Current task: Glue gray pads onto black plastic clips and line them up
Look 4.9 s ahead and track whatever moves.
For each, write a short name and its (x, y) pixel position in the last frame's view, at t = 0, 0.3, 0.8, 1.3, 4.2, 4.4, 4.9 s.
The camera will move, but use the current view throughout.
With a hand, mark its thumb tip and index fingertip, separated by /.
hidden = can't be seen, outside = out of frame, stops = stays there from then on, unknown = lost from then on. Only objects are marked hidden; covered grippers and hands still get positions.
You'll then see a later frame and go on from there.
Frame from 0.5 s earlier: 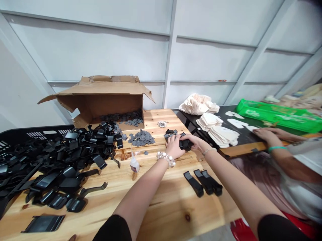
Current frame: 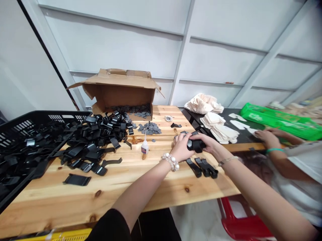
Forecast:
bunch of black plastic clips: (192, 143) (190, 153) (86, 218) outside outside stops
purple phone with beaded charm: hidden hidden hidden (117, 215) (155, 210) (168, 232) outside
left hand: (194, 152)/(192, 134) (185, 174)/(186, 149) outside outside outside (126, 237)/(127, 216) outside/(156, 235)
right hand: (189, 133)/(186, 135) (181, 152)/(179, 154) outside outside (153, 205)/(154, 197) (166, 234)/(165, 209) outside/(162, 221)

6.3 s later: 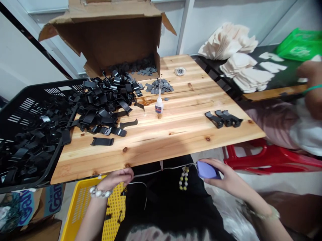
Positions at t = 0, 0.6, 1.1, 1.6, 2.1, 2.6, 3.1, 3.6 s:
purple phone with beaded charm: (208, 170) (200, 166) (189, 166) (183, 164) (186, 162) (186, 172) (183, 176) (182, 185)
white cable: (151, 173) (130, 185) (127, 189) (147, 171) (144, 172) (145, 168) (150, 176) (157, 185)
left hand: (133, 175)/(135, 173) (123, 159)/(126, 158) (129, 167)/(128, 162) (142, 196)/(144, 191) (157, 189)/(163, 192) (167, 174)/(166, 163) (166, 176)/(166, 166) (171, 177)/(168, 186)
right hand: (204, 178)/(198, 162) (197, 172)/(193, 158) (186, 173)/(182, 158) (181, 171)/(178, 157) (182, 167)/(181, 156) (187, 176)/(178, 163) (184, 183)/(174, 167) (187, 190)/(172, 178)

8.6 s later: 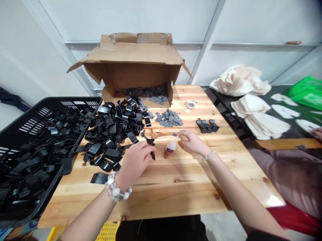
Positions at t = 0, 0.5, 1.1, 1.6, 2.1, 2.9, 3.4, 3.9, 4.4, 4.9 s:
curved black plastic clip: (151, 151) (152, 146) (154, 148) (157, 154) (156, 168) (157, 162) (158, 161) (157, 160) (156, 160) (161, 163)
small gray pad: hidden hidden (181, 123) (200, 125) (170, 165) (166, 163) (167, 163) (166, 163) (163, 163) (167, 162)
left hand: (148, 151)/(156, 153) (148, 149)/(154, 148) (157, 152)/(153, 149) (159, 152)/(161, 152) (153, 166)/(161, 161) (158, 154)/(160, 152) (163, 161)/(163, 155) (163, 160)/(162, 155) (162, 161)/(161, 155) (163, 164)/(167, 155)
right hand: (179, 141)/(173, 135) (172, 134)/(173, 131) (179, 122)/(180, 118) (196, 127)/(198, 126) (169, 166)/(169, 165) (170, 164)/(168, 164) (170, 166)/(167, 160) (169, 165)/(166, 163) (166, 168)/(164, 162) (170, 164)/(167, 161)

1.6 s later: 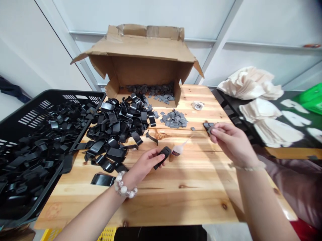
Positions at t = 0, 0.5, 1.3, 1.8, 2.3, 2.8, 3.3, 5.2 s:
curved black plastic clip: (162, 157) (161, 172) (162, 165) (163, 164) (162, 163) (161, 163) (166, 167) (161, 166)
small gray pad: (211, 129) (178, 171) (174, 168) (174, 168) (173, 168) (170, 168) (174, 166) (162, 167)
left hand: (165, 155)/(167, 155) (159, 170)/(167, 165) (164, 157)/(166, 155) (170, 166)/(169, 158) (170, 165)/(168, 158) (169, 165)/(168, 158) (169, 169)/(174, 159) (166, 163)/(166, 167)
right hand: (207, 131)/(209, 130) (176, 172)/(176, 169) (178, 170)/(176, 170) (177, 171)/(176, 165) (176, 170)/(174, 168) (172, 174)/(171, 167) (176, 168)/(175, 165) unknown

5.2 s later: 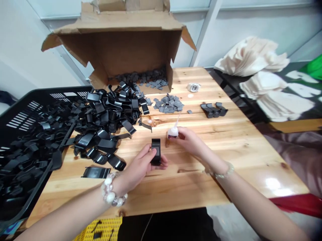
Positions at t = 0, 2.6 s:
curved black plastic clip: (156, 152) (166, 174)
small gray pad: (156, 152) (166, 176)
left hand: (159, 147)/(161, 152) (169, 175)/(175, 189)

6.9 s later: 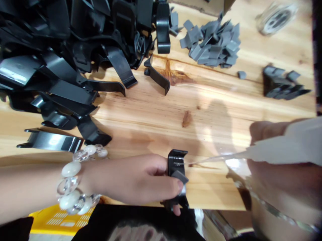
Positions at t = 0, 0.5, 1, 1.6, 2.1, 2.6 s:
curved black plastic clip: (177, 175) (177, 175) (176, 147) (172, 135) stops
small gray pad: (180, 178) (180, 178) (175, 151) (166, 141) (170, 145) (170, 142)
glue bottle with long nozzle: hidden hidden outside (239, 87) (213, 102) (209, 104)
left hand: (188, 185)/(195, 214) (187, 188)/(192, 214) (184, 154)/(187, 158) (174, 140)/(179, 149) (178, 146)/(184, 150) (180, 144)/(183, 145)

